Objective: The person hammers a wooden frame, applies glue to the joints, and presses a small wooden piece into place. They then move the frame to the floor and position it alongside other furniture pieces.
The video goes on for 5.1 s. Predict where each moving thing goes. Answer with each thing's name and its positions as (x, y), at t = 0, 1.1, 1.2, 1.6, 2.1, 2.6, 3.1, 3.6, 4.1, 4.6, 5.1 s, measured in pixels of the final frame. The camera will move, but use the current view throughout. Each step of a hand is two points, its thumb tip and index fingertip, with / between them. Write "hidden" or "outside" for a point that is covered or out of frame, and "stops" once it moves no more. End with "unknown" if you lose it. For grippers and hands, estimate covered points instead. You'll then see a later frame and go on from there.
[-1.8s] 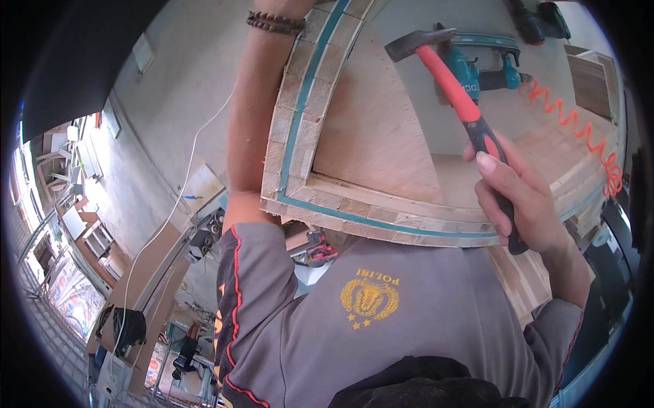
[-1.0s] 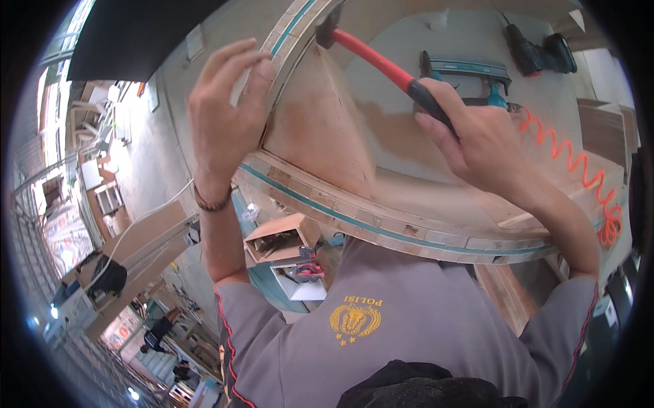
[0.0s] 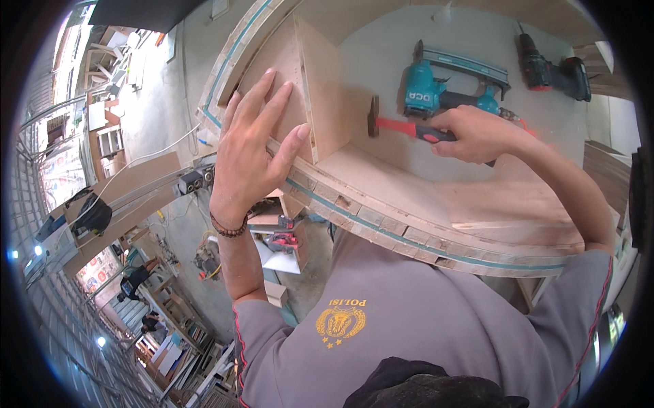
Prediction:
hammer with red and black handle: (417, 131) (398, 148) (398, 148) (398, 148) (402, 136) (301, 98) (298, 87) (372, 100) (360, 113) (373, 105) (370, 107)
left hand: (301, 130)/(289, 84) (350, 108)/(292, 76) (347, 106)/(290, 73) (337, 104)/(288, 74) (368, 177)/(324, 147) (398, 172)/(332, 141) (416, 178)/(335, 143) (373, 162)/(337, 146) (372, 162)/(338, 144) (368, 164)/(337, 146) (432, 194)/(341, 140)
right hand: (436, 148)/(445, 142) (441, 34)/(462, 15) (443, 38)/(463, 21) (436, 141)/(436, 127) (430, 148)/(427, 133) (389, 116)/(350, 71) (380, 112)/(339, 60) (394, 94)/(388, 105) (375, 104)/(369, 114) (377, 100)/(373, 110) (374, 104)/(369, 117)

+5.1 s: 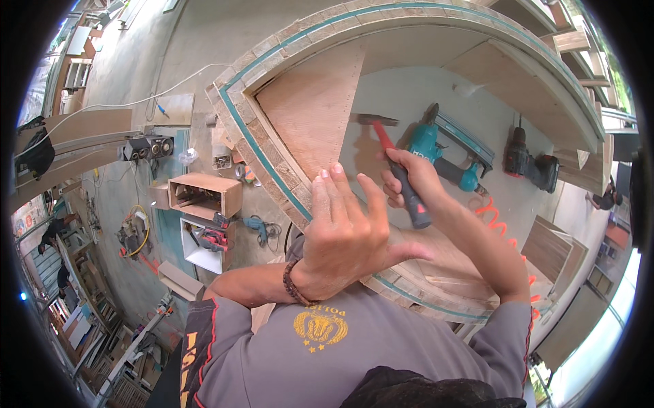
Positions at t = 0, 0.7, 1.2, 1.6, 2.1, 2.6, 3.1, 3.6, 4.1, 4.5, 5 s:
hammer with red and black handle: (391, 155) (386, 159) (415, 131) (384, 165) (407, 144) (375, 166) (370, 176) stops
small white glue bottle: (463, 91) (463, 91) (463, 91) (463, 91) (463, 91) (463, 91) (463, 91) (474, 91) (345, 72) (312, 63) (245, 64)
left hand: (427, 252)/(360, 180) (424, 246)/(358, 178) (423, 245)/(354, 180) (427, 238)/(353, 179) (376, 224)/(353, 200) (295, 172)/(286, 149) (300, 191)/(287, 146) (348, 249)/(320, 185) (347, 250)/(323, 197) (337, 234)/(324, 197) (337, 232)/(323, 201)
right hand: (387, 148)/(374, 158) (378, 153)/(371, 163) (405, 153)/(409, 132) (398, 181)/(391, 136) (414, 174)/(415, 136) (394, 199)/(382, 167) (458, 109)/(475, 103) (464, 95)/(468, 87) (403, 116)/(399, 85) (384, 116)/(381, 86) (364, 110)/(343, 72)

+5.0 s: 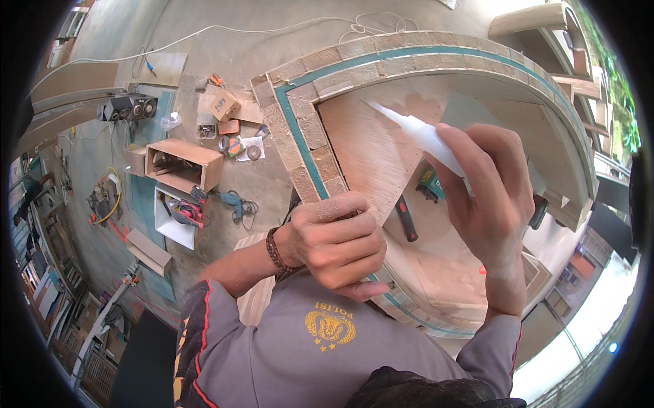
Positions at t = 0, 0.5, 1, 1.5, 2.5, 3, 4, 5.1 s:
small white glue bottle: (431, 141) (381, 117) (377, 116) (383, 122) (392, 124) (415, 123) (442, 138) (459, 139)
left hand: (386, 278)/(370, 241) (386, 279)/(372, 243) (385, 281)/(372, 244) (385, 280)/(372, 244) (385, 279)/(372, 243) (385, 279)/(372, 244) (386, 277)/(373, 243) (390, 263)/(385, 244)
right hand: (439, 163)/(448, 130) (444, 157)/(446, 126) (442, 155)/(447, 124) (449, 158)/(450, 123) (456, 146)/(464, 120) (466, 142)/(474, 119) (486, 136)/(492, 116) (462, 123)/(465, 110)

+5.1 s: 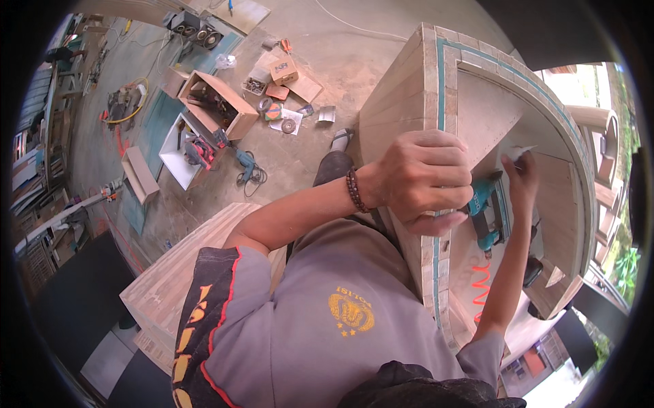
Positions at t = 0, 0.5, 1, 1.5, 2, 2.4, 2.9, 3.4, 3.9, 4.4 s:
small white glue bottle: (516, 153) (490, 135) hidden hidden hidden hidden hidden hidden hidden hidden
pinch of sawdust: hidden hidden hidden hidden (323, 73) (323, 73) (327, 89) hidden hidden hidden
left hand: (456, 217)/(458, 197) (353, 216)/(359, 201) (309, 172)/(305, 169) (292, 183)/(288, 175) (312, 127)/(308, 124) (328, 126)/(325, 123) (330, 127)/(328, 124) (328, 131)/(327, 130) (267, 140)/(267, 141) (254, 163)/(255, 166)
right hand: (506, 159)/(511, 151) (480, 141)/(488, 135) (506, 209)/(505, 184) (272, 36)/(267, 39) (326, 75)/(323, 75) (323, 77)/(315, 75) (337, 95)/(331, 90) (332, 85)/(334, 84) (236, 77)/(235, 75) (444, 55)/(435, 40)

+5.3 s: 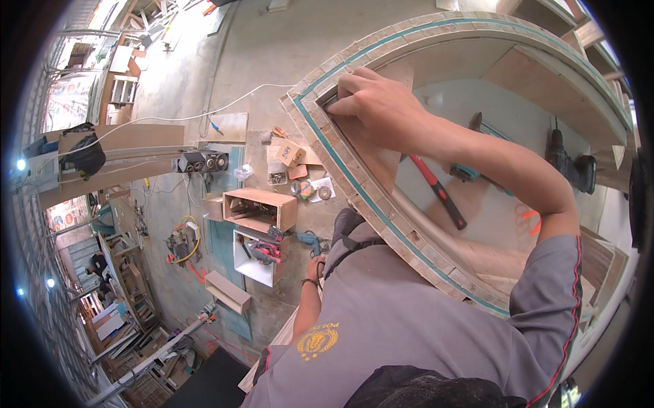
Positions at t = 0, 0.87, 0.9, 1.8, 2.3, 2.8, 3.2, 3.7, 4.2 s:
left hand: (324, 254)/(325, 256) (317, 237)/(319, 237) stops
right hand: (341, 121)/(331, 114) (343, 122)/(345, 118) (343, 121)/(345, 118) (342, 121)/(337, 116) (336, 117)/(332, 112) (338, 115)/(330, 113) (365, 114)/(337, 118) (378, 116)/(343, 121) (381, 124)/(333, 129)

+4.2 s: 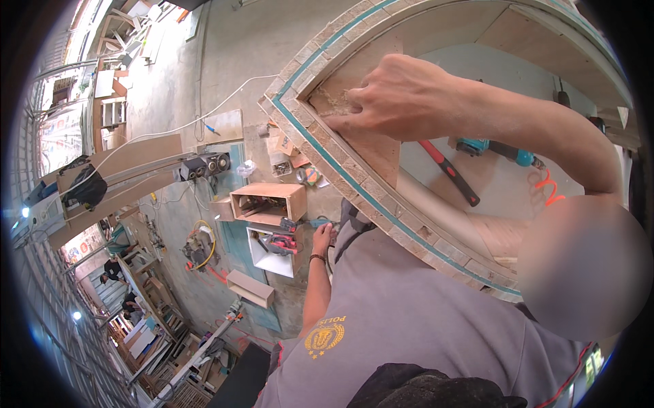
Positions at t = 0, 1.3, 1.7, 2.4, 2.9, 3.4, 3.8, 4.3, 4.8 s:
pinch of sawdust: (337, 103) (324, 98) (339, 105) (341, 107) (342, 109) (333, 107) (344, 109) (344, 109) (335, 114)
right hand: (376, 107)/(324, 120) (358, 100)/(325, 108) (376, 116)/(342, 125) (375, 122)/(356, 124) (387, 131)/(352, 138) (366, 109)/(335, 109) (378, 134)/(364, 134) (375, 128)/(353, 128) (377, 112)/(350, 119)

